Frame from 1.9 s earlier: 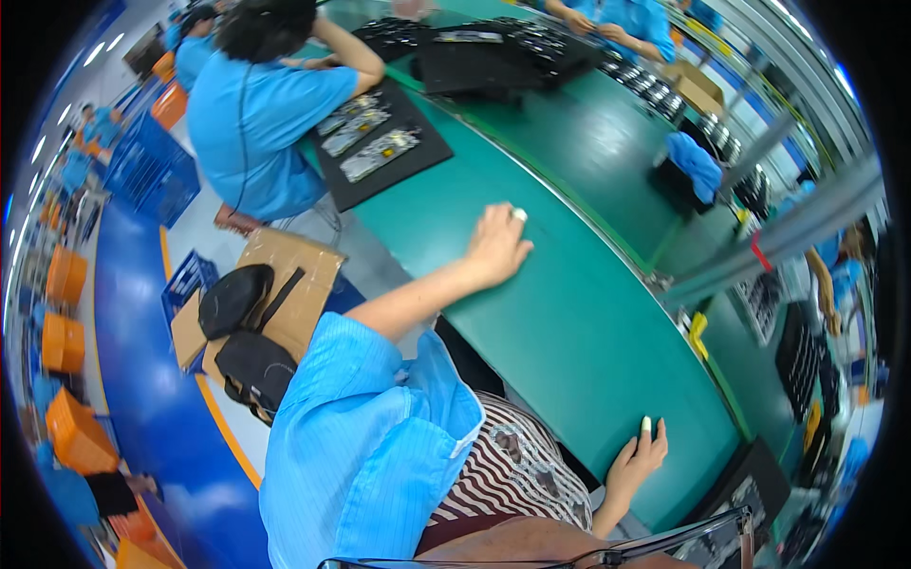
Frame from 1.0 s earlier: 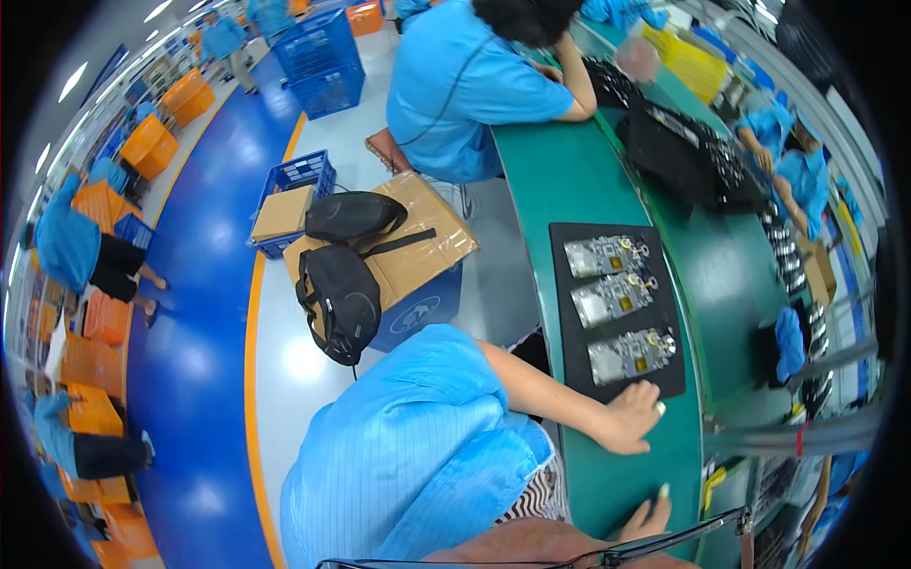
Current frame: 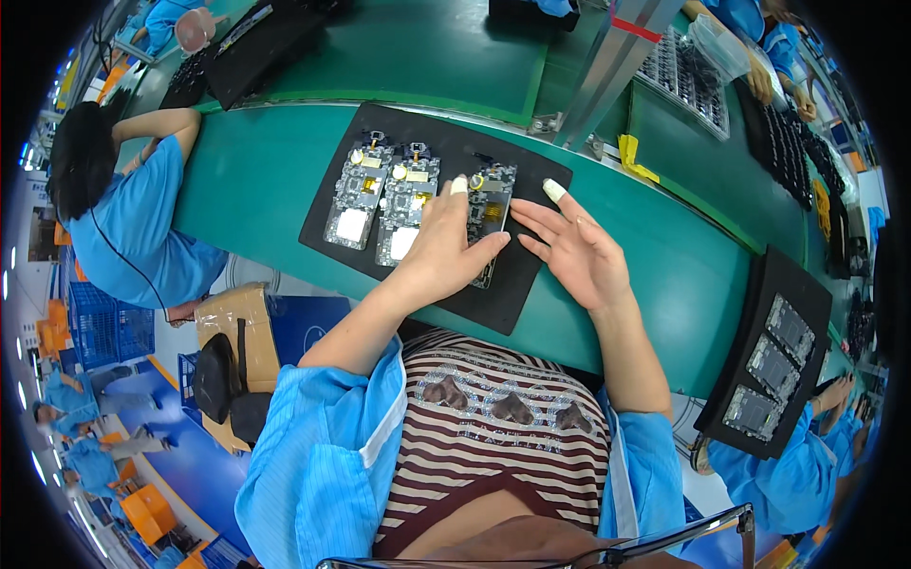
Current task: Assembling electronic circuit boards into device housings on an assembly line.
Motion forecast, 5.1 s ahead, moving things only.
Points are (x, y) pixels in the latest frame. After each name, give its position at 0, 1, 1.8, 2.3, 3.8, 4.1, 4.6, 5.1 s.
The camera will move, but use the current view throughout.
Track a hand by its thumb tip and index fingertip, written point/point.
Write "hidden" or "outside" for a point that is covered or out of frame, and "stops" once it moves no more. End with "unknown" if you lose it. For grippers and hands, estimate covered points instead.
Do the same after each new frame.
circuit board: (487, 220) (471, 231) (514, 273) (515, 273) (525, 234) stops
circuit board: (408, 206) (408, 206) (408, 206) (408, 206) (410, 203) (409, 198) (437, 222) (495, 285)
left hand: (498, 234)/(474, 199) (450, 217)/(455, 195) (494, 252)/(487, 252) (492, 250)/(482, 250) (462, 204)/(433, 188) (433, 201)/(405, 187) (414, 202)/(416, 199) (495, 263)/(509, 256)
right hand: (582, 218)/(547, 183) (563, 197)/(553, 169) (543, 234)/(523, 210) (541, 241)/(522, 216) (566, 213)/(579, 180) (563, 213)/(576, 177) (575, 210)/(578, 175) (554, 236)/(528, 219)

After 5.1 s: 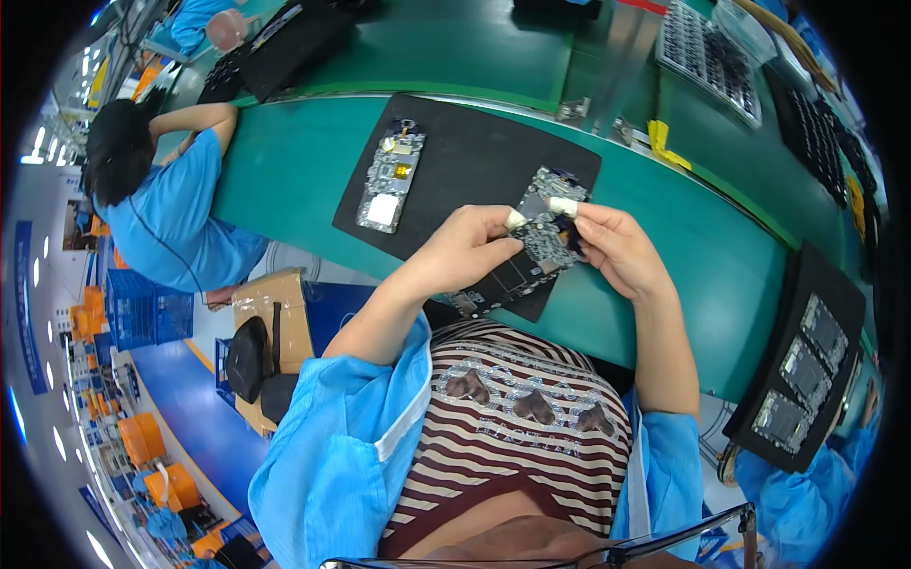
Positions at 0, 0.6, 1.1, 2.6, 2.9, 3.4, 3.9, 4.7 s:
circuit board: (515, 266) (513, 258) (518, 253) (479, 194) stops
circuit board: (390, 178) (390, 178) (390, 178) (387, 172) (386, 161) (453, 211) (516, 262) (516, 256)
left hand: (519, 247)/(533, 240) (512, 237)/(514, 233) (507, 233)/(513, 224) (429, 170)/(405, 154) (406, 171)/(388, 165) (447, 197)/(459, 187) (507, 245)/(517, 240) (496, 240)/(503, 233)
right hand: (577, 219)/(552, 203) (567, 224)/(547, 207) (565, 221)/(546, 202) (591, 200)/(587, 170) (591, 199)/(586, 170) (585, 201)/(568, 177) (569, 218)/(546, 206) (564, 232)/(548, 204)

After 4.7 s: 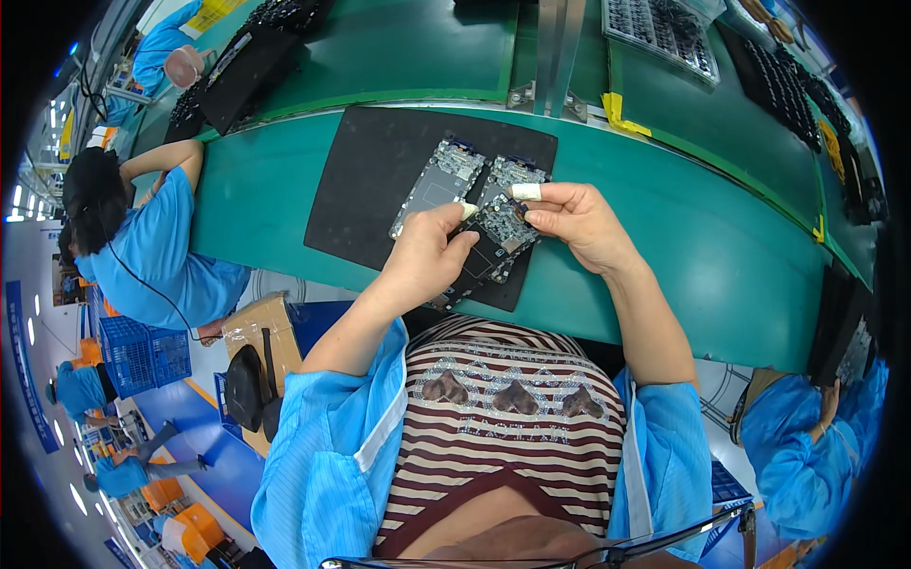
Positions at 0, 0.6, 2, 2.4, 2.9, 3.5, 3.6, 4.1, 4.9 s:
black foam tray: (434, 203) (434, 203) (434, 203) (434, 203) (434, 203) (502, 216) (542, 232) (652, 270) (750, 305)
circuit board: (512, 185) (512, 185) (512, 185) (512, 185) (512, 185) (588, 252) (623, 276) (696, 350) (766, 286)
circuit board: (437, 191) (437, 191) (437, 191) (437, 191) (437, 191) (519, 228) (561, 248) (673, 302) (746, 335)
circuit board: (481, 249) (481, 239) (468, 253) (416, 199) (379, 179) (467, 196) (518, 210) (643, 248) hidden
left hand: (464, 237)/(470, 228) (467, 236)/(463, 229) (465, 231)/(474, 216) (426, 171)/(432, 155) (382, 156)/(363, 144) (448, 202)/(421, 176) (490, 223)/(466, 191) (481, 248)/(481, 217) (532, 258)/(542, 224)
right hand: (529, 218)/(510, 193) (518, 219)/(518, 222) (523, 211)/(511, 221) (551, 186)/(539, 169) (578, 193)/(585, 158) (659, 228)/(659, 207) (691, 243)/(685, 224) (720, 353)/(723, 338) (768, 426)/(779, 426)

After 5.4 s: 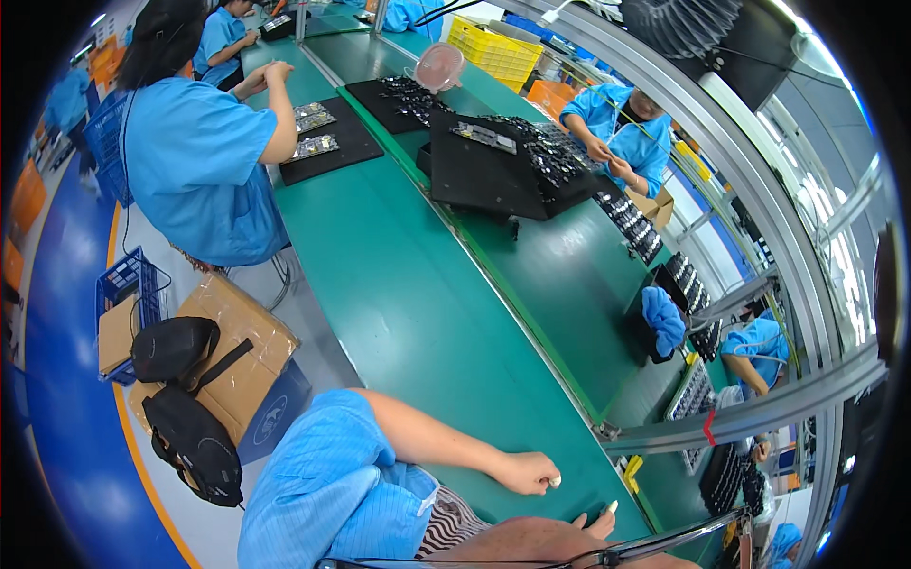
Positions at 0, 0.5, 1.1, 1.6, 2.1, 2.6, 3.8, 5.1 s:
black foam tray: (487, 165) (487, 165) (487, 165) (469, 166) (457, 181) (475, 230) (482, 404) (466, 407)
circuit board: (485, 137) (485, 137) (485, 137) (481, 136) (481, 147) (522, 197) (505, 433) (501, 440)
left hand: (540, 493)/(550, 488) (552, 489)/(565, 479) (520, 231)/(507, 236) (456, 191)/(459, 187) (432, 202)/(438, 195) (413, 241)/(424, 228) (462, 407)/(470, 363) (402, 355)/(394, 324)
right hand: (582, 520)/(610, 510) (586, 518)/(614, 505) (585, 512)/(611, 496) (583, 511)/(610, 494) (587, 507)/(609, 491) (586, 510)/(604, 495) (578, 512)/(596, 497) unknown

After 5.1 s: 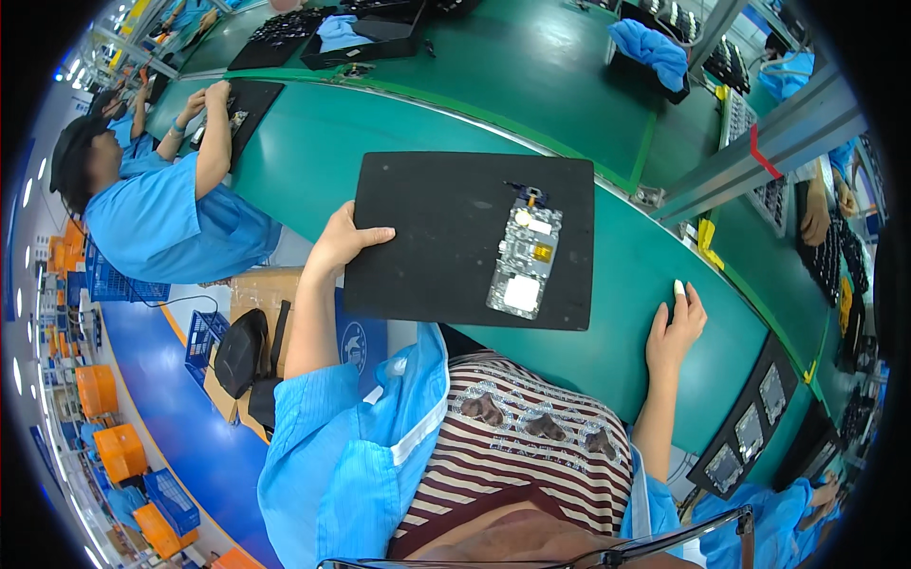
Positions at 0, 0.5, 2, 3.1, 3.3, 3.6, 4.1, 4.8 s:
black foam tray: (470, 239) (470, 225) (362, 25) stops
circuit board: (525, 256) (534, 260) outside outside stops
left hand: (388, 226)/(372, 204) (385, 224)/(387, 175) (340, 53)/(338, 55) (537, 334)/(564, 312) (562, 346)/(586, 324) (633, 341)/(628, 320) (650, 293)/(652, 288) (651, 290)/(651, 281)

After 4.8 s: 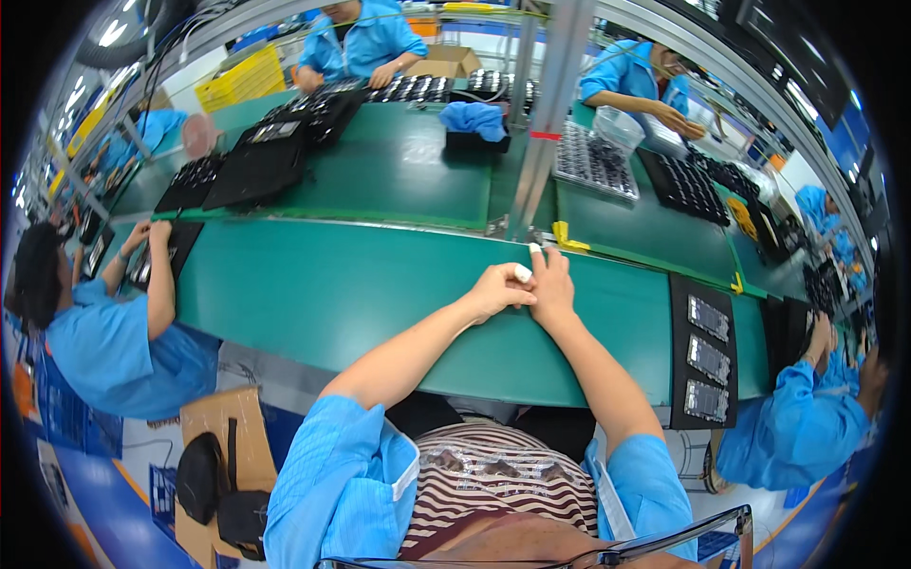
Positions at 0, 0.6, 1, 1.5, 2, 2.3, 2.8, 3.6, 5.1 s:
left hand: (534, 297)/(530, 290) (520, 293)/(520, 270) (523, 331)/(516, 284) (517, 303)/(514, 270) (487, 268)/(487, 244) (460, 257)/(461, 237) (414, 248)/(415, 237) (400, 258)/(405, 247) (368, 283)/(376, 273)
right hand: (532, 279)/(538, 252) (516, 270)/(521, 251) (516, 258)/(520, 242) (514, 253)/(523, 237) (531, 254)/(531, 242) (537, 255)/(536, 246) (552, 256)/(554, 244) (550, 258)/(551, 241) (507, 290)/(503, 264)

